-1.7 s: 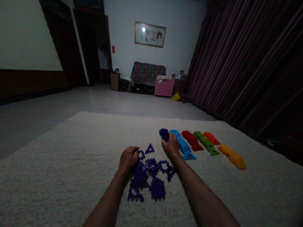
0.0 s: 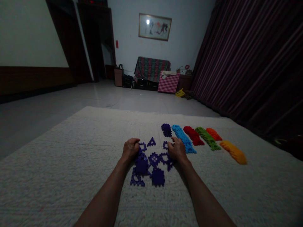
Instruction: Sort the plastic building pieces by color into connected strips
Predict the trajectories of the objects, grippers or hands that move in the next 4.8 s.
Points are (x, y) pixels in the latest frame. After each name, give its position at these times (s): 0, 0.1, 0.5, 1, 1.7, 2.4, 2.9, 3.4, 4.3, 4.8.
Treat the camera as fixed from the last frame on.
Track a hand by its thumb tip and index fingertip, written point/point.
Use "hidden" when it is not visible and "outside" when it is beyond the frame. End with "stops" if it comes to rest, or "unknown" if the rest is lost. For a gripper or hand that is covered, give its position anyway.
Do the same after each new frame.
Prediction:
purple square cutout tile: (166, 146) (167, 146) (166, 140) (167, 133) (168, 134) (167, 134) hidden hidden hidden hidden
purple square open-center tile: (143, 147) (143, 147) (143, 147) (143, 147) (143, 147) (140, 147) (153, 140) (159, 138) (168, 134) (168, 134)
right hand: (169, 142)/(171, 138) (166, 142)/(172, 139) (164, 143)/(168, 136) (166, 135)/(171, 129) (166, 134)/(171, 129) (148, 151)/(141, 147) (159, 143)/(152, 135) unknown

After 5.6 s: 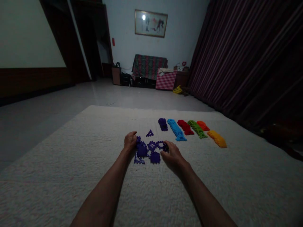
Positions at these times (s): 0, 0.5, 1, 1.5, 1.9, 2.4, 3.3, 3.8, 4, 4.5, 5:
purple square tile with rounded hole: (160, 144) (159, 143) (152, 138) (164, 133) (165, 134) (165, 129) (164, 128) hidden hidden hidden hidden
purple square window tile: (152, 146) (152, 146) (152, 146) (152, 146) (152, 146) (152, 146) (152, 146) (150, 141) (150, 140) (154, 135) (150, 140)
right hand: (163, 150)/(163, 141) (160, 147)/(161, 139) (154, 142)/(154, 134) (166, 137)/(165, 130) (162, 135)/(167, 130) (164, 132)/(166, 124) (163, 134)/(162, 130) (151, 144)/(152, 140) (152, 141)/(153, 140) (156, 135)/(157, 135) (153, 141)/(152, 140)

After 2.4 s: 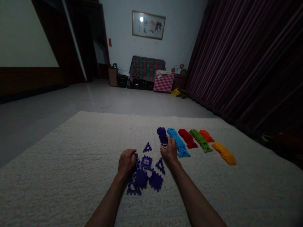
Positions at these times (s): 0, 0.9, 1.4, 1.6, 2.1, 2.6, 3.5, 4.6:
purple square window tile: (147, 162) (147, 162) (147, 161) (147, 161) (152, 155) (147, 161) (159, 154) (165, 144)
right hand: (163, 146)/(166, 136) (163, 150)/(162, 144) (148, 163)/(150, 157) (150, 160)/(150, 158) (154, 152)/(155, 152) (151, 160)/(150, 158) (164, 155)/(161, 148) (162, 145)/(168, 139)

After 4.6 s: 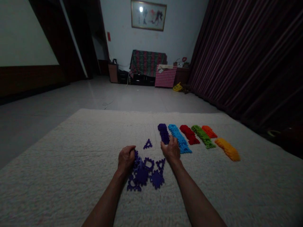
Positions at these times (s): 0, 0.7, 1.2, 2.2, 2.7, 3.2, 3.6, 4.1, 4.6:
purple square tile with arch hole: (149, 164) (149, 164) (150, 159) (166, 142) (165, 139) hidden hidden hidden hidden
purple toothed square tile: hidden hidden hidden hidden hidden (142, 156) (142, 156) (144, 154) (165, 145)
right hand: (163, 142)/(169, 135) (152, 165)/(150, 157) (152, 165)/(150, 153) (164, 144)/(169, 137) (163, 148)/(162, 143) (155, 185)/(152, 161) (147, 166)/(145, 153) (144, 157)/(143, 151) (164, 148)/(167, 141)

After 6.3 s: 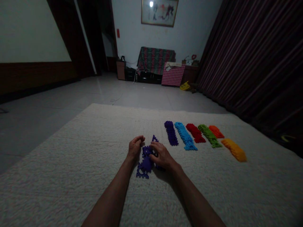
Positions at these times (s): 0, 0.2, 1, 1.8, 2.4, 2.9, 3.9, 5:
purple toothed square tile: (148, 150) (147, 151) (161, 147) (174, 143) (175, 146) hidden hidden hidden
solid purple square tile: (162, 167) (162, 167) (162, 167) (162, 167) (162, 167) (163, 169) (165, 163) (176, 162)
left hand: (142, 140)/(143, 137) (143, 139)/(143, 137) (144, 140)/(144, 137) (144, 141)/(144, 137) (145, 140)/(145, 137) (146, 172)/(147, 156) (153, 157)/(156, 155) (151, 157)/(157, 156)

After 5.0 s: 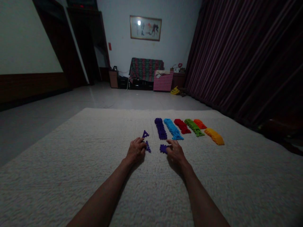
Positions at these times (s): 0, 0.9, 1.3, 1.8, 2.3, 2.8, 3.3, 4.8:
solid purple square tile: (164, 149) (164, 137) (164, 137) hidden hidden hidden hidden hidden
solid purple square tile: hidden (139, 144) (139, 143) (143, 143) (144, 143) (146, 142) (164, 138) (164, 140)
left hand: (142, 148)/(147, 147) (130, 140)/(133, 136) (133, 140)/(135, 136) (140, 146)/(141, 138) (140, 142)/(142, 134) (143, 142)/(144, 134) (131, 138)/(132, 133) (141, 143)/(141, 138)
right hand: (168, 147)/(165, 141) (163, 138)/(166, 132) (155, 141)/(154, 135) (146, 149)/(145, 140) (148, 142)/(146, 138) (144, 146)/(145, 136) (162, 139)/(167, 133) (145, 147)/(144, 140)

